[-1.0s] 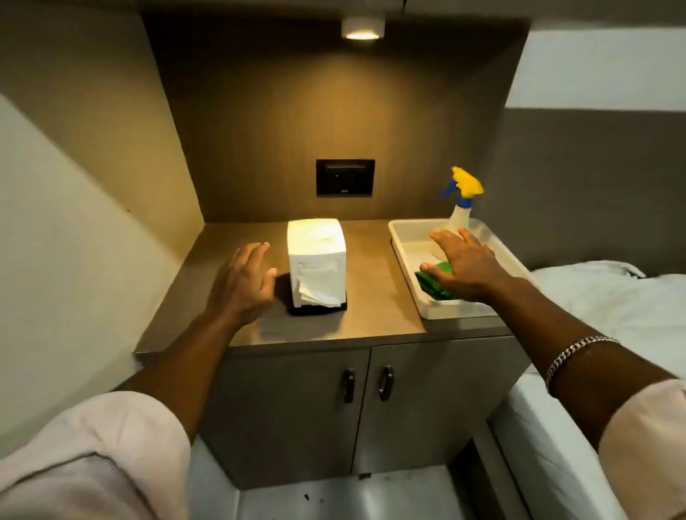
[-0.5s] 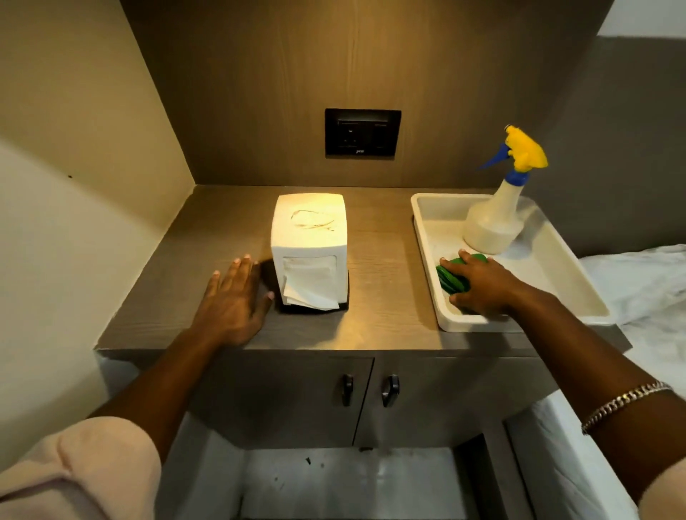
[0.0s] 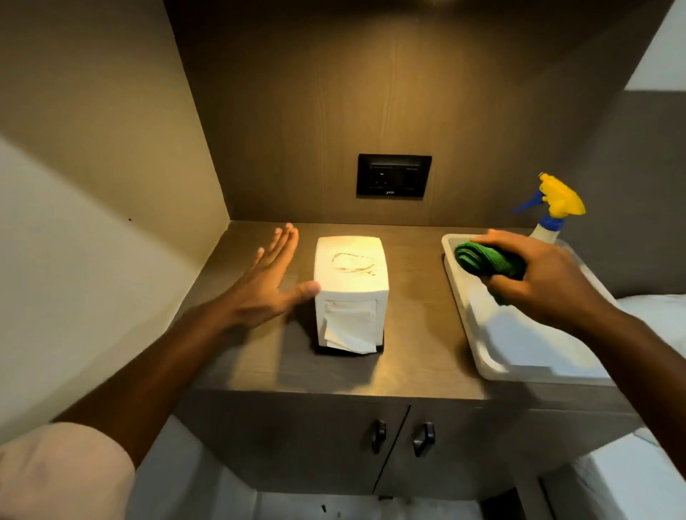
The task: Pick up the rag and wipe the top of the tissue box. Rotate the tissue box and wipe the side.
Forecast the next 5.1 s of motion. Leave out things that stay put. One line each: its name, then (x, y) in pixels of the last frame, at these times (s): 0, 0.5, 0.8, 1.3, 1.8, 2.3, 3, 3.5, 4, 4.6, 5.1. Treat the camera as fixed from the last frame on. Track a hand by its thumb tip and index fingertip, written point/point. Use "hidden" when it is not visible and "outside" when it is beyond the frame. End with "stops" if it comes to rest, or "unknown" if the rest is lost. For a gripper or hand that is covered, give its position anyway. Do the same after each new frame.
green rag: (489, 263) (359, 260) (363, 253) (335, 253) (380, 238) (437, 303) (418, 279) (409, 253) (406, 314) (404, 391) (409, 361)
white tissue box: (352, 293) (348, 294) (347, 292) (344, 296) (352, 291) (368, 295) (385, 287) (383, 289) (391, 292) (356, 293) (362, 303)
left hand: (317, 284)/(295, 228) (327, 305)/(329, 229) (330, 304)/(329, 227) (330, 304)/(330, 226) (330, 305)/(333, 233) (394, 288)/(375, 224) (404, 287)/(382, 238) (404, 286)/(381, 243) (412, 290)/(386, 233) (403, 278)/(377, 253) (397, 272)/(382, 240)
right hand: (485, 278)/(472, 238) (349, 288)/(341, 254) (354, 274)/(346, 250) (323, 280)/(312, 254) (367, 239)/(376, 220) (435, 284)/(440, 269) (405, 280)/(413, 255) (401, 256)/(403, 233) (392, 319)/(402, 291) (407, 375)/(434, 359) (410, 348)/(433, 343)

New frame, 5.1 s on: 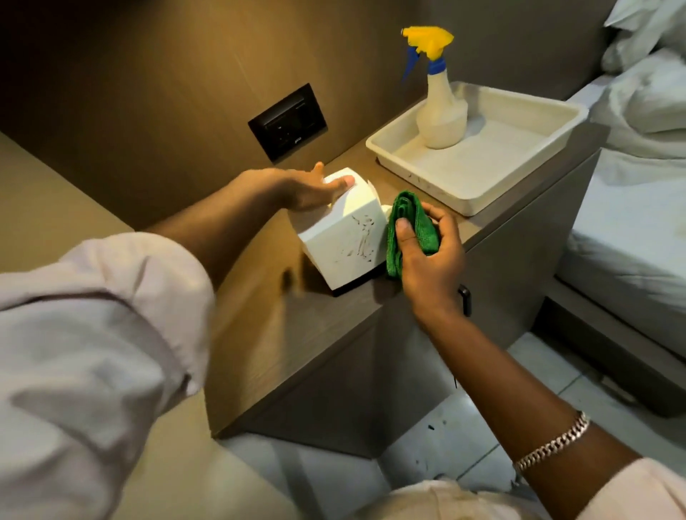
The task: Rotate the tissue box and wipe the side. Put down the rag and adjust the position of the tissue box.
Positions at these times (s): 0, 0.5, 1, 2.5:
green rag: (409, 231) (350, 264) (368, 262) (461, 177)
white tissue box: (343, 231) (351, 219) (343, 228) (361, 201)
left hand: (351, 182)/(320, 173) (346, 185)/(349, 152) (347, 186)/(348, 151) (339, 186)/(270, 182)
right hand: (403, 221)/(417, 206) (348, 265)/(361, 237) (369, 255)/(386, 234) (450, 193)/(421, 163)

